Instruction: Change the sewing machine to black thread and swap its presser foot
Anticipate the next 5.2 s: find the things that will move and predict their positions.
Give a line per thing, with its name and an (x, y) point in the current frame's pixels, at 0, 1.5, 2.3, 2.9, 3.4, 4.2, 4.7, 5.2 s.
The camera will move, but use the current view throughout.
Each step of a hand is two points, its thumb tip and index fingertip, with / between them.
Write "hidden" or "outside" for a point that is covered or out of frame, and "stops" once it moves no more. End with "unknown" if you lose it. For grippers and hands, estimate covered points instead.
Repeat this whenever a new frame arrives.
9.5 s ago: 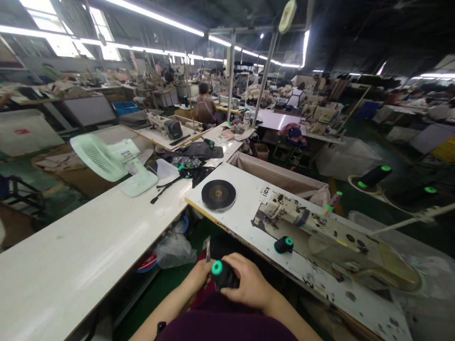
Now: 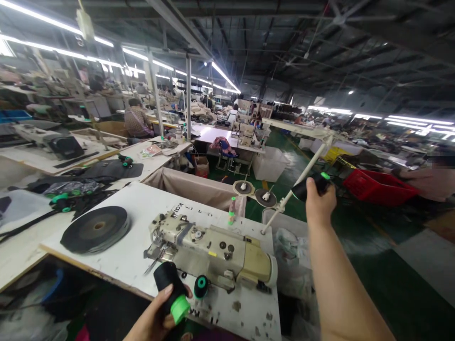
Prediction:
black thread spool with lime green core: (171, 289) (211, 301) (212, 302) (214, 300) (209, 293) (226, 304) (235, 297) (234, 296)
black thread spool with lime green core: (311, 187) (247, 308) stops
small thread snips: hidden (266, 320) (262, 309) (229, 293) (219, 294) (264, 337) outside (222, 312)
left hand: (173, 284)/(182, 292) (206, 279)/(213, 303) (205, 279)/(209, 306) (211, 276)/(206, 309) (211, 275)/(205, 307) (233, 324)/(227, 303) (235, 316)/(229, 290) (203, 305)/(197, 329)
right hand: (306, 179)/(314, 179) (264, 322)/(263, 329) (261, 309)/(264, 325) (229, 296)/(233, 308) (220, 297)/(226, 306) (258, 335)/outside outside (220, 313)/(219, 325)

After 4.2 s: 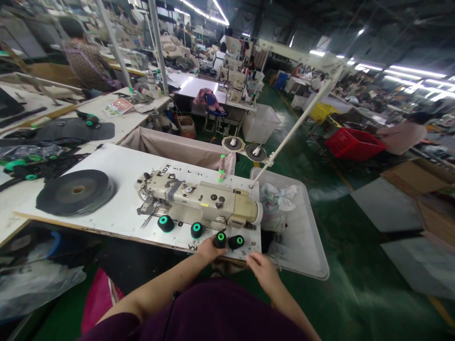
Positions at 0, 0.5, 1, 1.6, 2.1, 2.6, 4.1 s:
black thread spool with teal core: (197, 229) (197, 229) (197, 229) (185, 232) (155, 244) (137, 252) (86, 243)
small thread snips: (250, 256) (255, 262) (217, 244) hidden hidden hidden hidden
left hand: (226, 251)/(221, 239) (227, 246)/(222, 231) (201, 242)/(197, 257) (149, 251)/(154, 249) (149, 242)/(164, 243) (150, 237)/(166, 248) (107, 231)/(133, 235)
right hand: (246, 255)/(250, 266) (256, 264)/(257, 275) (215, 246)/(215, 253) (192, 232)/(191, 223) (176, 224)/(180, 223) (149, 225)/(165, 225) (140, 261)/(141, 248)

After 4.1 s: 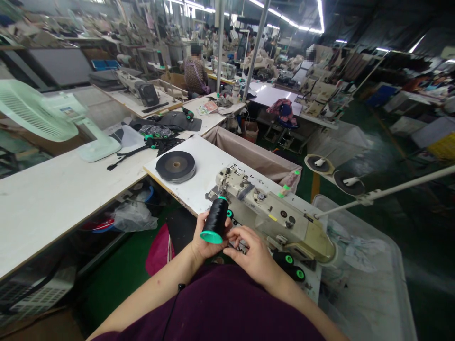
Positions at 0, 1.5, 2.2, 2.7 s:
black thread spool with teal core: (215, 220) (227, 222) (231, 222) hidden
left hand: (210, 211)/(225, 223) (225, 221)/(236, 218) (231, 220)/(240, 221) unknown
right hand: (226, 249)/(229, 238) (248, 239)/(242, 238) (250, 240)/(249, 245) (265, 246)/(262, 249)

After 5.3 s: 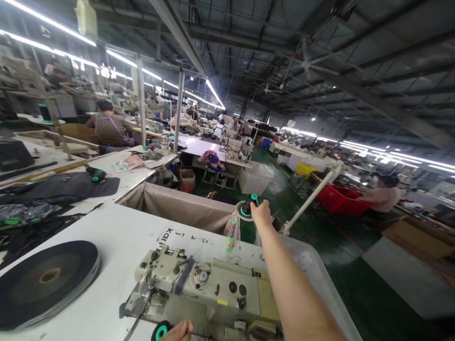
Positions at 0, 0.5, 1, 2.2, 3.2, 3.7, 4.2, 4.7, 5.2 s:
small thread snips: hidden hidden hidden hidden (262, 310) (268, 322) (267, 319) (267, 319) (270, 319)

